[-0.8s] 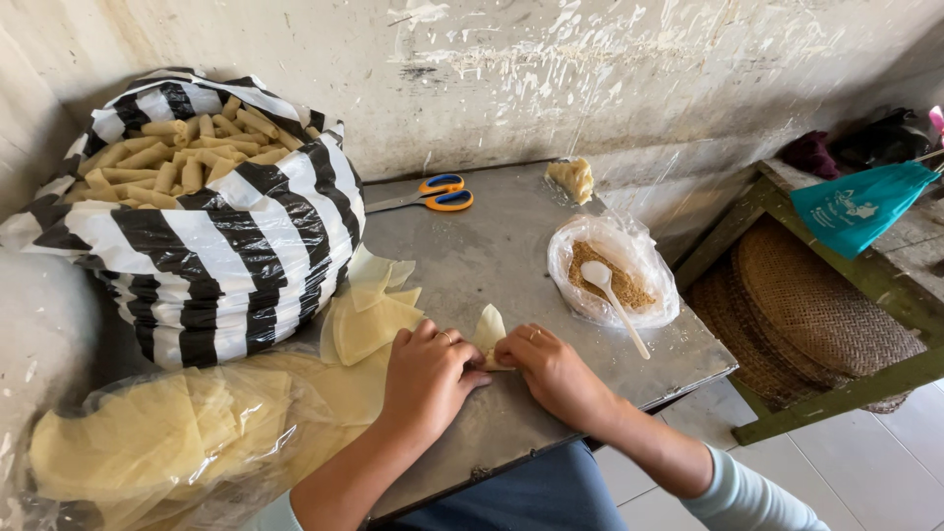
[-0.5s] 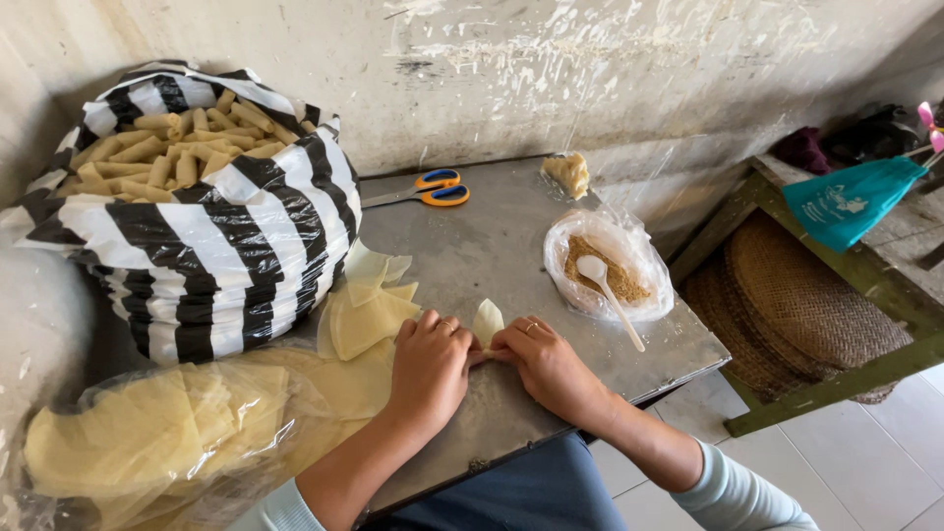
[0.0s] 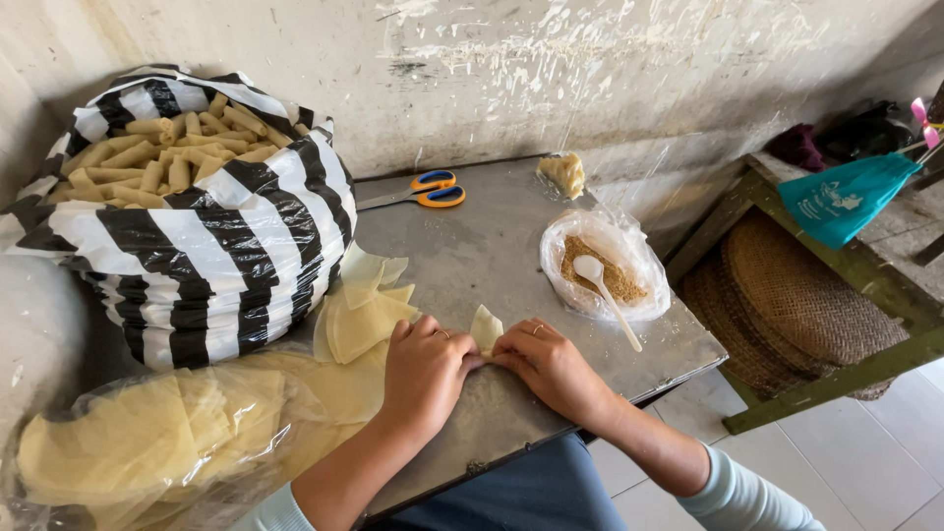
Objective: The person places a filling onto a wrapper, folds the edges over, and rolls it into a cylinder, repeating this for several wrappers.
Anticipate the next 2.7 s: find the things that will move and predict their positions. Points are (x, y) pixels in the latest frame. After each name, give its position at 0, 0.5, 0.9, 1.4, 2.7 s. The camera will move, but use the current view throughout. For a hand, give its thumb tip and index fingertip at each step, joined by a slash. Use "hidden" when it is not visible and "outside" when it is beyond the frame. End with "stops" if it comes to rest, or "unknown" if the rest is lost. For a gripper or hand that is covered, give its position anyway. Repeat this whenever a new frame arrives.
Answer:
pale yellow spring roll wrapper with filling: (485, 336) (483, 345) (476, 340) (478, 308) (267, 86)
left hand: (481, 359)/(471, 358) (475, 360)/(463, 354) (461, 332)/(445, 299) (460, 337)/(450, 305) (279, 95)/(258, 75)
right hand: (500, 361)/(501, 350) (496, 350)/(495, 345) (525, 375)/(495, 336) (511, 283)/(467, 242) (483, 287)/(465, 244)

